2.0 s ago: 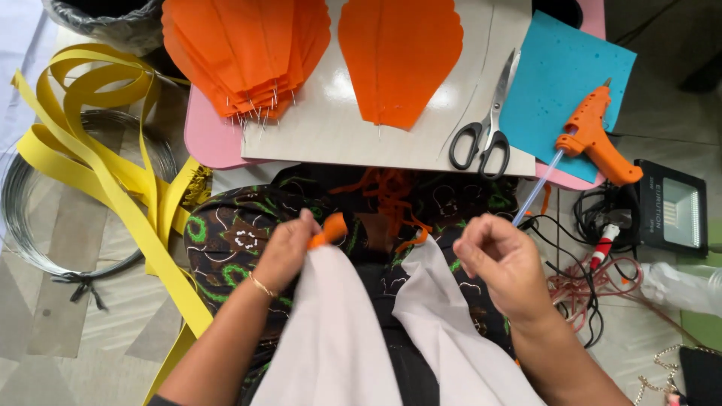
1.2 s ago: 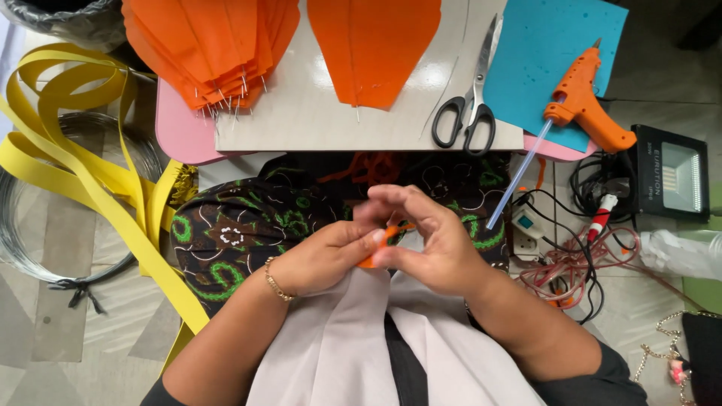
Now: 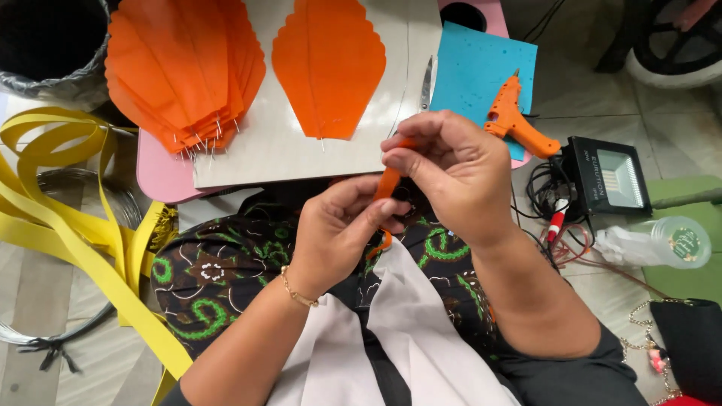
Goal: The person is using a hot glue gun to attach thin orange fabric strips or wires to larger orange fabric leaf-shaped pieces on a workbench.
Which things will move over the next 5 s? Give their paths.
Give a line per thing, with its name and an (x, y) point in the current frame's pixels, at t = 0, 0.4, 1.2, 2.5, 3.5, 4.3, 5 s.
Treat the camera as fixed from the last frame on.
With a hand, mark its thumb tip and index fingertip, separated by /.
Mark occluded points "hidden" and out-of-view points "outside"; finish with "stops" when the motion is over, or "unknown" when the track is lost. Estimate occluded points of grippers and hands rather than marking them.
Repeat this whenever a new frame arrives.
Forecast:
thin orange fabric strip: (389, 180) (373, 228) (362, 195) (372, 197) (332, 192) (340, 200) (349, 200)
black-handled scissors: (425, 104) (425, 104) (425, 104) (425, 104) (417, 115) (438, 193) (374, 216)
left hand: (389, 205)/(393, 181) (380, 215)/(383, 192) (351, 186)/(369, 188) (367, 198)/(368, 205) (333, 172)/(336, 173) (338, 173)/(342, 173) (343, 171)/(349, 176)
right hand: (386, 156)/(400, 137) (382, 193)/(384, 183) (373, 181)/(376, 159) (388, 181)/(379, 178) (403, 143)/(425, 130) (423, 265)/(422, 213) (371, 277)/(377, 223)

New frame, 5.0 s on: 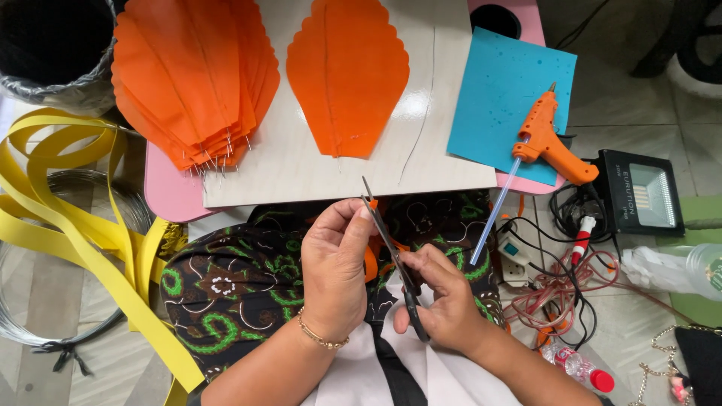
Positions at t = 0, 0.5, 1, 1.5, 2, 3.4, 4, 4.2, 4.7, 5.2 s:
black-handled scissors: (396, 257) (400, 258) (403, 258) (403, 258) (405, 258) (419, 267) (484, 203) (480, 180) (467, 146) (457, 148)
left hand: (364, 210)/(370, 215) (365, 215)/(370, 214) (370, 217)/(373, 214) (370, 217)/(372, 217) (373, 218)/(375, 217) (377, 222)/(380, 234) (373, 213)/(379, 205) (369, 214)/(381, 199) (379, 226)/(376, 200) (374, 214)/(374, 203)
right hand: (390, 322)/(397, 259) (389, 316)/(400, 253) (395, 315)/(404, 251) (394, 317)/(401, 253) (395, 313)/(402, 258) (420, 323)/(425, 259) (455, 244)/(485, 196) (458, 216)/(494, 176) (452, 180)/(483, 158) (455, 175)/(466, 161)

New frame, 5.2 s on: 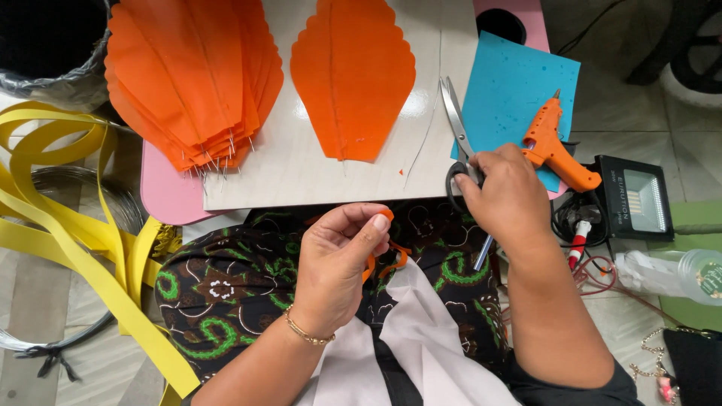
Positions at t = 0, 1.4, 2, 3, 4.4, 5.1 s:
thin orange fabric strip: (375, 246) (390, 247) (380, 255) (372, 254) (387, 236) (375, 226)
black-handled scissors: (465, 152) (486, 282) (474, 289) (467, 282) (503, 186) (481, 141)
left hand: (385, 220)/(384, 208) (397, 241)/(401, 241) (411, 242)/(415, 252) (405, 241)/(411, 252) (393, 222)/(391, 206) (368, 229)/(376, 220)
right hand: (461, 179)/(473, 165) (513, 346)/(473, 266) (501, 346)/(467, 281) (479, 336)/(462, 274) (482, 208)/(519, 182) (464, 169)/(505, 152)

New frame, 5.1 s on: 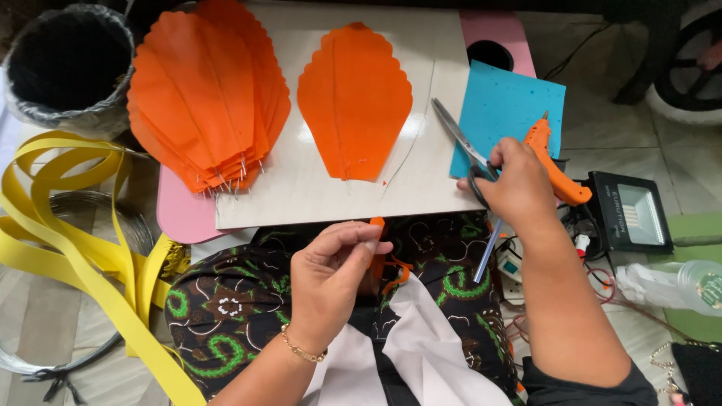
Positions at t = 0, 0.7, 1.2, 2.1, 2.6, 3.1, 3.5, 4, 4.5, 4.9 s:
thin orange fabric strip: (377, 239) (373, 255) (362, 278) (346, 310) stops
thin silver wire piece: (426, 111) (426, 111) (426, 111) (426, 111) (452, 108) (424, 136) (397, 163) (473, 280) (443, 281) (455, 299)
single orange fabric leaf: (354, 100) (354, 100) (354, 100) (354, 100) (362, 124) (358, 129) stops
left hand: (370, 241)/(377, 233) (368, 258)/(375, 244) (319, 165)/(337, 148) (361, 201)/(360, 187) (368, 182)/(361, 143) (389, 149)/(415, 144) (412, 198)/(433, 201) (465, 322)/(482, 321) (443, 316)/(460, 323) (444, 317)/(456, 332)
right hand: (460, 186)/(497, 169) (404, 198)/(381, 183) (393, 156)/(395, 162) (416, 198)/(411, 194) (428, 168)/(427, 182) (486, 242)/(500, 274) (446, 296)/(430, 272) (536, 251)/(504, 269) (648, 299)/(669, 304) (687, 191)/(654, 206)

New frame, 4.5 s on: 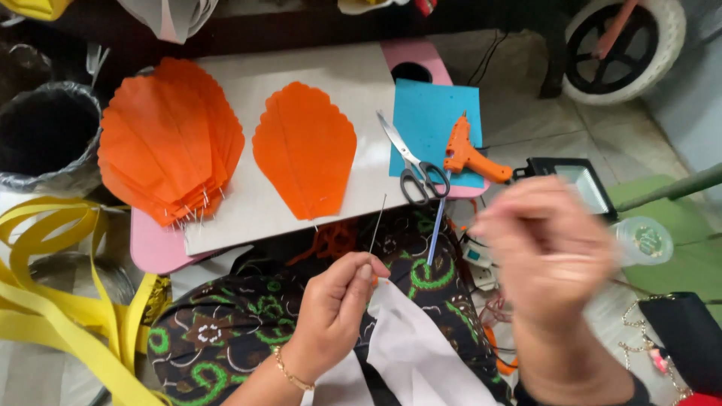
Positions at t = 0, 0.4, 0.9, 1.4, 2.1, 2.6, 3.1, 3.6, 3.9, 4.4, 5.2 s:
thin silver wire piece: (371, 248) (384, 258) (311, 186) (309, 154) (322, 161) (379, 149) (321, 124) (311, 119) (310, 121) stops
left hand: (367, 271)/(386, 278) (373, 275)/(389, 289) (306, 181)/(327, 178) (300, 139)/(319, 145) (296, 95)/(314, 100) (299, 196)/(297, 165) (296, 149)/(288, 122) (316, 153)/(292, 117) (309, 145)/(293, 111) (316, 147)/(307, 114) (316, 147)/(310, 116)
right hand: (492, 212)/(503, 210) (517, 133)/(499, 149) (359, 243)/(349, 235) (348, 217)/(338, 229) (352, 232)/(344, 247) (396, 215)/(385, 223) (354, 191)/(350, 202) (341, 182)/(341, 175) stops

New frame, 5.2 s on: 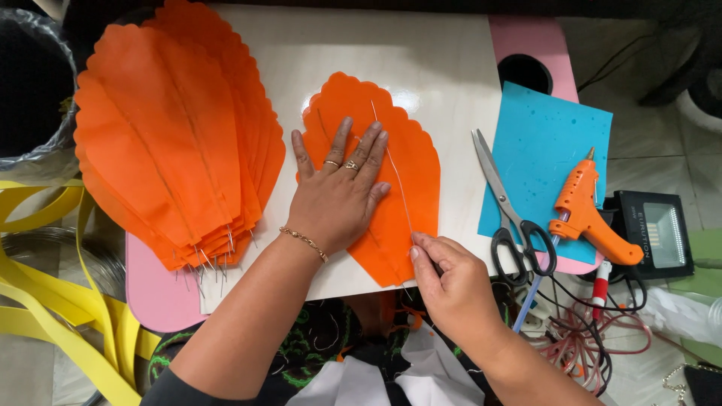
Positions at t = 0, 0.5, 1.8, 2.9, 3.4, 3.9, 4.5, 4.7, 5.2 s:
thin silver wire piece: (396, 174) (396, 175) (400, 192) stops
left hand: (387, 184)/(385, 136) (388, 184)/(385, 137) (406, 199)/(386, 137) (407, 200)/(387, 137) (406, 200)/(386, 137) (405, 201)/(386, 137) (406, 200)/(385, 154) (408, 200)/(388, 165) (410, 208)/(383, 136)
right hand: (414, 254)/(413, 235) (412, 254)/(411, 235) (422, 290)/(426, 283) (426, 291)/(415, 264) (428, 291)/(413, 261) (427, 297)/(414, 255) stops

